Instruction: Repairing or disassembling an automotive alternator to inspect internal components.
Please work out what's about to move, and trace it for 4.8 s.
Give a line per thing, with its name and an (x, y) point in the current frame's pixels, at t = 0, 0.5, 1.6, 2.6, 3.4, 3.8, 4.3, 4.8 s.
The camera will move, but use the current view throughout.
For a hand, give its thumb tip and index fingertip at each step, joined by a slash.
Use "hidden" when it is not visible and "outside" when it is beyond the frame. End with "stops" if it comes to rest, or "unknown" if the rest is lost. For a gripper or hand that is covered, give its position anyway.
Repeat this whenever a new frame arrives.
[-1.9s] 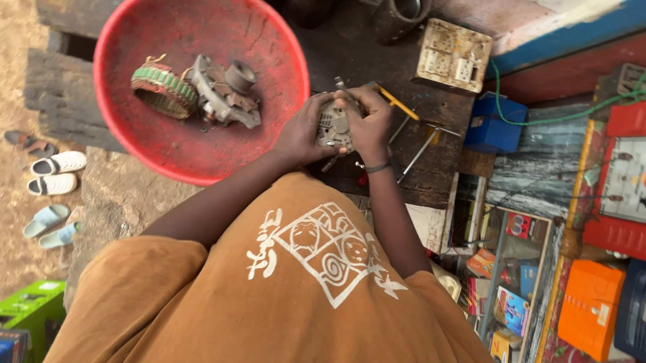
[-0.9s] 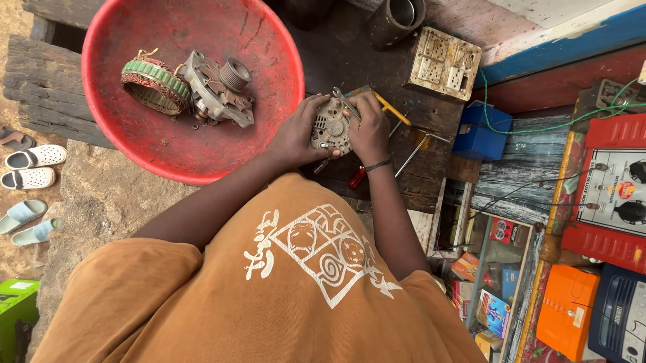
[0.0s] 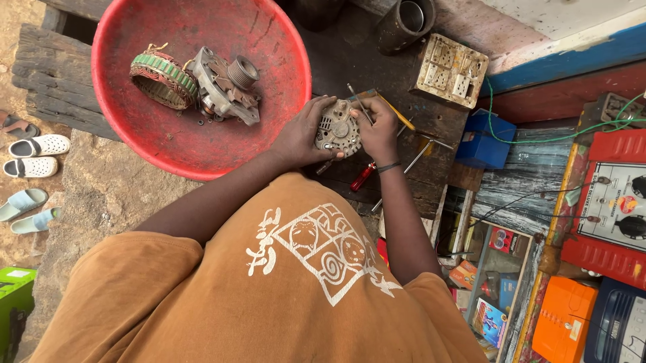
grey perforated alternator rear housing: (339, 129) (328, 143) (339, 129) (337, 131) (337, 130) (337, 129) (338, 130) (345, 126)
small open-ended wrench: (359, 104) (327, 107) (353, 102) (343, 101) (347, 101) (348, 102) (353, 97) (267, 122)
left hand: (341, 158)/(331, 97) (339, 157)/(329, 108) (341, 160)/(330, 97) (342, 159)/(330, 97) (340, 160)/(330, 97) (339, 160)/(330, 98) (340, 160)/(330, 98) (334, 156)/(335, 121)
right hand: (351, 111)/(355, 106) (315, 107)/(314, 102) (350, 112)/(356, 106) (350, 112)/(358, 104) (347, 112)/(357, 106) (346, 113)/(354, 107) (348, 109)/(357, 104) (268, 141)/(268, 120)

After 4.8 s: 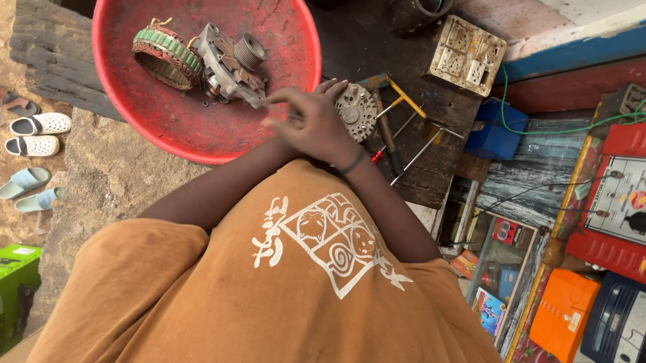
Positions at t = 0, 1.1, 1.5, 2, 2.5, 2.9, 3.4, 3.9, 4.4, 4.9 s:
grey perforated alternator rear housing: (354, 112) (360, 111) (367, 110) (306, 62) (267, 86) (268, 89) (256, 86) (262, 89) (242, 78) (106, 190)
small open-ended wrench: (275, 104) (391, 105) (404, 103) (402, 102) (383, 104) (315, 113) (307, 121) (313, 103) (304, 120) (222, 188)
left hand: (341, 142)/(344, 107) (353, 150)/(356, 77) (358, 149)/(363, 73) (269, 62)/(307, 48) (215, 84)/(278, 73) (224, 91)/(272, 75) (210, 98)/(251, 69) (219, 114)/(263, 73) (201, 109)/(246, 70) (64, 238)/(111, 166)
right hand: (275, 124)/(276, 102) (392, 108)/(381, 117) (404, 107)/(391, 108) (400, 105)/(387, 103) (378, 108)/(371, 117) (331, 119)/(329, 102) (297, 122)/(293, 113) (306, 108)/(307, 102) (317, 126)/(310, 127) (162, 155)/(146, 168)

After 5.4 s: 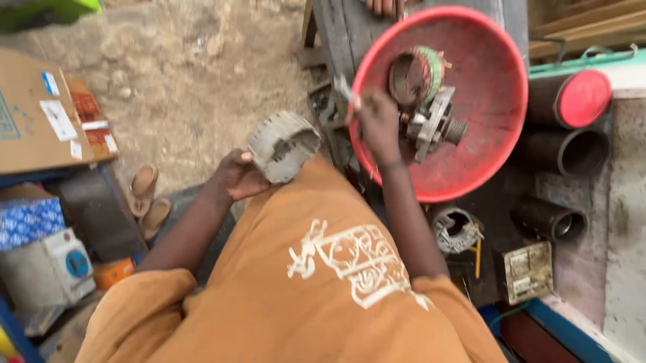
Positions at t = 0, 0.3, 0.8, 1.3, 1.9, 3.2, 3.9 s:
grey perforated alternator rear housing: (284, 146) (341, 160) (427, 182) (427, 171) (422, 172) (522, 222) (522, 222)
horseshoe-shaped rectifier plate: (458, 234) (458, 234) (458, 234) (458, 234) (467, 241) (557, 325) (562, 318)
small open-ended wrench: (348, 95) (382, 171) (442, 199) (518, 251) (482, 246) (575, 327) (568, 327)
left hand: (251, 164)/(290, 147) (304, 158)/(336, 152) (401, 161)/(401, 176) (401, 163)/(408, 150) (401, 158)/(403, 132) (582, 314)/(578, 303) (567, 302)/(603, 310)
right hand: (354, 97)/(352, 99) (379, 182)/(379, 178) (428, 198)/(429, 204) (510, 247)/(500, 245) (467, 238)/(467, 250) (543, 316)/(554, 314) (547, 307)/(549, 311)

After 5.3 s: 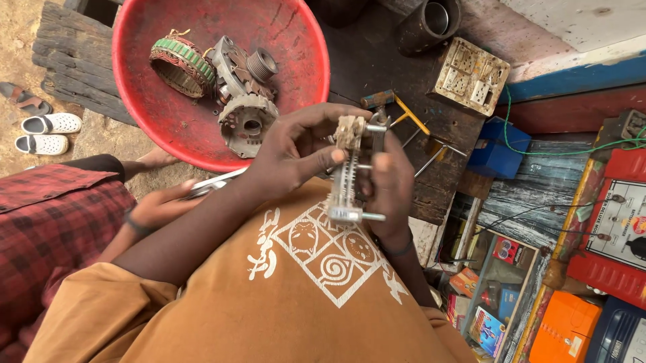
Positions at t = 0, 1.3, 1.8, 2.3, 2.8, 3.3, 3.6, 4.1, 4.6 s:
horseshoe-shaped rectifier plate: (348, 169) (315, 155) (325, 156) (325, 153) (321, 147) (322, 147) (321, 148) (316, 153) (313, 150)
small open-ended wrench: (380, 131) (345, 162) (342, 159) (375, 132) (365, 148) (386, 134) (393, 136) (367, 158) (383, 143)
left hand: (345, 159)/(362, 115) (319, 127)/(346, 103) (317, 114)/(344, 107) (314, 116)/(334, 108) (313, 120)/(327, 108) (310, 120)/(325, 109) (313, 121)/(326, 112) (340, 143)/(343, 130) (333, 133)/(339, 125)
right hand: (379, 158)/(357, 144) (348, 178)/(357, 160) (351, 170)/(361, 154) (371, 154)/(379, 142) (374, 157)/(382, 148) (384, 148)/(389, 141) (391, 150)/(391, 136) (354, 163)/(370, 143) (368, 142)/(375, 133)

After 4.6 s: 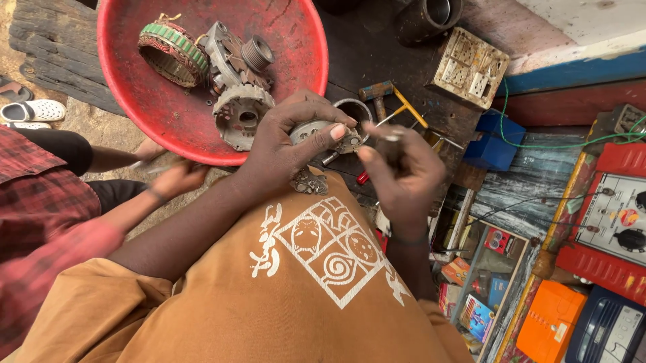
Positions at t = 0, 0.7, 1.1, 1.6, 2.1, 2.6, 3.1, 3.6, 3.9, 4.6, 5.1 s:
horseshoe-shaped rectifier plate: (318, 148) (310, 146) (304, 145) (373, 138) (546, 51) (489, 130) (483, 120) (514, 107) (481, 141) (415, 180) (402, 139)
small open-ended wrench: (389, 144) (358, 127) (444, 155) (448, 129) hidden hidden hidden hidden hidden hidden (499, 217)
left hand: (340, 132)/(346, 124) (304, 103)/(336, 111) (273, 79)/(333, 106) (299, 24)/(402, 46) outside (419, 67)/(438, 66) (446, 106)/(465, 99) (524, 104)/(464, 66) outside/(503, 21) (365, 18)/(413, 44) (342, 98)/(359, 46)
right hand: (374, 143)/(382, 134) (343, 134)/(347, 130) (402, 127)/(406, 132) (388, 149)/(388, 156) (427, 198)/(427, 197) (439, 241)/(436, 231) unknown

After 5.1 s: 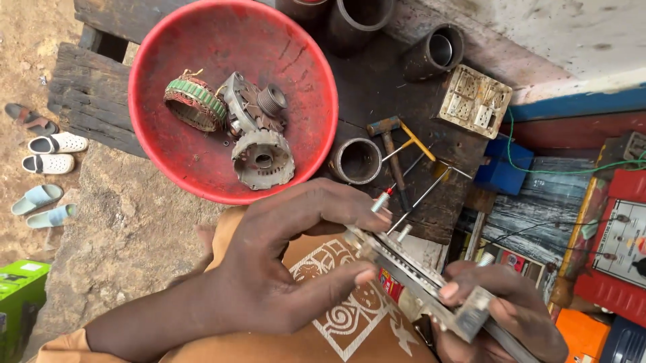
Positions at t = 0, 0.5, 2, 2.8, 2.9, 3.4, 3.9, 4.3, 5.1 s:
horseshoe-shaped rectifier plate: (416, 279) (452, 303) (433, 254) (427, 255) (427, 254) (420, 244) (435, 261) (421, 262) (361, 205)
small open-ended wrench: (508, 343) (554, 311) hidden hidden hidden hidden hidden hidden (411, 246)
left hand: (365, 275)/(378, 228) outside/(424, 283) (367, 263)/(372, 255) (339, 253)/(303, 228) (339, 252)/(310, 233) (328, 238)/(337, 217) (357, 269)/(338, 246) (337, 272)/(322, 261) (252, 173)/(248, 175)
right hand: (492, 320)/(484, 298) (526, 315)/(521, 260) (514, 340)/(484, 311) (456, 297)/(440, 280) (443, 304)/(435, 275) (411, 328)/(414, 288) (425, 319)/(432, 274) (410, 326)/(419, 272) (375, 223)/(390, 199)

